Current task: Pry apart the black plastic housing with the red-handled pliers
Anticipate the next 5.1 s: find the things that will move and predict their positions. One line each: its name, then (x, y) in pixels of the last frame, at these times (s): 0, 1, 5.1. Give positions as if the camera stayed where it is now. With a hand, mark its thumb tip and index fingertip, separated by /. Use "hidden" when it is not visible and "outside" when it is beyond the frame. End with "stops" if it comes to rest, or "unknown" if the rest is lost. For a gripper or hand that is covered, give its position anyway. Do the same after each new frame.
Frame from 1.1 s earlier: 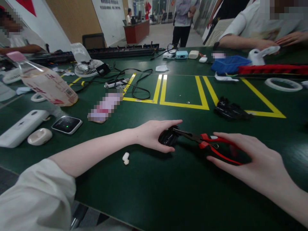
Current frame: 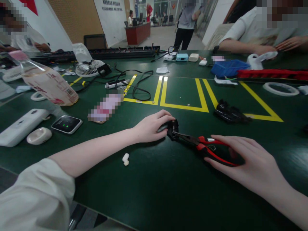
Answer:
red-handled pliers: (205, 145) (202, 145) (199, 136)
left hand: (167, 130)/(176, 120) (173, 142)/(180, 124) (181, 137)/(180, 105)
right hand: (209, 159)/(212, 136) (208, 159)/(210, 138) (196, 130)/(195, 129)

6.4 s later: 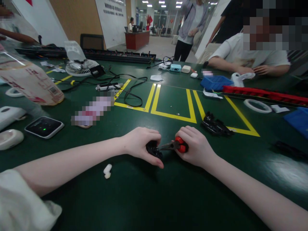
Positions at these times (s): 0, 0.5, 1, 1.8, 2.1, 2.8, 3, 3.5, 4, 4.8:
black plastic housing: (154, 150) (154, 152) (154, 154) (154, 151) (155, 152) (155, 147) (155, 145) (157, 141) (157, 142) (157, 145)
red-handled pliers: (179, 145) (179, 147) (179, 150) (181, 148) (180, 148) (181, 146) (183, 144) (187, 140) stops
left hand: (164, 167)/(154, 147) (165, 170)/(155, 149) (163, 173)/(155, 148) (163, 170)/(155, 150) (164, 172)/(156, 149) (163, 163)/(163, 143) (160, 155)/(166, 141) (162, 151)/(166, 135) (162, 153)/(164, 137) (162, 154)/(167, 138)
right hand: (175, 143)/(177, 142) (176, 145)/(177, 144) (178, 148)/(177, 145) (179, 144)/(179, 142) (180, 145)/(178, 142) (180, 144)/(179, 141) (182, 142)/(181, 139) (186, 139)/(185, 138) (186, 139)/(185, 137) (185, 138)/(182, 134)

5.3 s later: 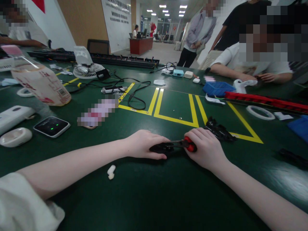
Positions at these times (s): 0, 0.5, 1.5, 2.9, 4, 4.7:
black plastic housing: (161, 149) (160, 148) (160, 149) (161, 149) (161, 142) (158, 142)
left hand: (165, 158)/(170, 143) (164, 157)/(169, 143) (165, 157)/(169, 146) (165, 156)/(169, 149) (155, 139)/(169, 131) (164, 153)/(169, 130)
right hand: (186, 142)/(185, 139) (186, 143)/(181, 134) (185, 145)/(180, 137) (186, 145)/(181, 140) (185, 143)/(181, 135) (176, 150)/(180, 137)

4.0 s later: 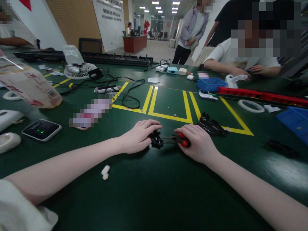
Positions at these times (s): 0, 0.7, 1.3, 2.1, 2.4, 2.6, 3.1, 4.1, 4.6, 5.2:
left hand: (150, 137)/(163, 128) (159, 150)/(164, 127) (159, 151)/(164, 127) (160, 150)/(166, 131) (160, 151)/(165, 131) (161, 151)/(165, 131) (160, 150)/(165, 132) (159, 151)/(166, 132) (159, 155)/(165, 133) (160, 156)/(162, 134)
right hand: (179, 139)/(175, 132) (171, 146)/(174, 134) (171, 146)/(174, 136) (172, 145)/(173, 137) (173, 145)/(173, 138) (172, 145)/(173, 137) (172, 144)/(174, 136) (172, 145)/(174, 135) (171, 147)/(172, 138) (171, 146)/(173, 139)

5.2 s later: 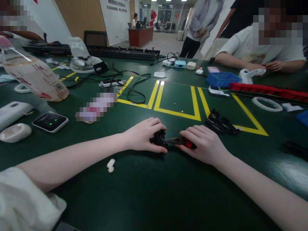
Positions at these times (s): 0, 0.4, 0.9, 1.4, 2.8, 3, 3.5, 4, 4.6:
left hand: (166, 153)/(168, 130) (164, 151)/(174, 127) (165, 152)/(172, 130) (165, 153)/(169, 131) (163, 151)/(160, 138) (165, 152)/(160, 138) (166, 153)/(161, 138) (165, 150)/(162, 137) (162, 145)/(165, 134)

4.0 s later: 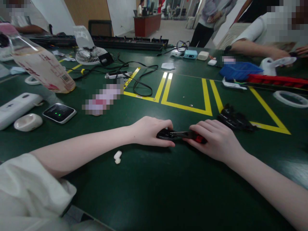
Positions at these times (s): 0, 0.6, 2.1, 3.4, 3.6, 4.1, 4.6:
left hand: (173, 145)/(170, 131) (170, 140)/(173, 128) (170, 140)/(172, 129) (172, 141)/(172, 130) (173, 141)/(172, 131) (171, 141)/(174, 129) (170, 141)/(176, 126)

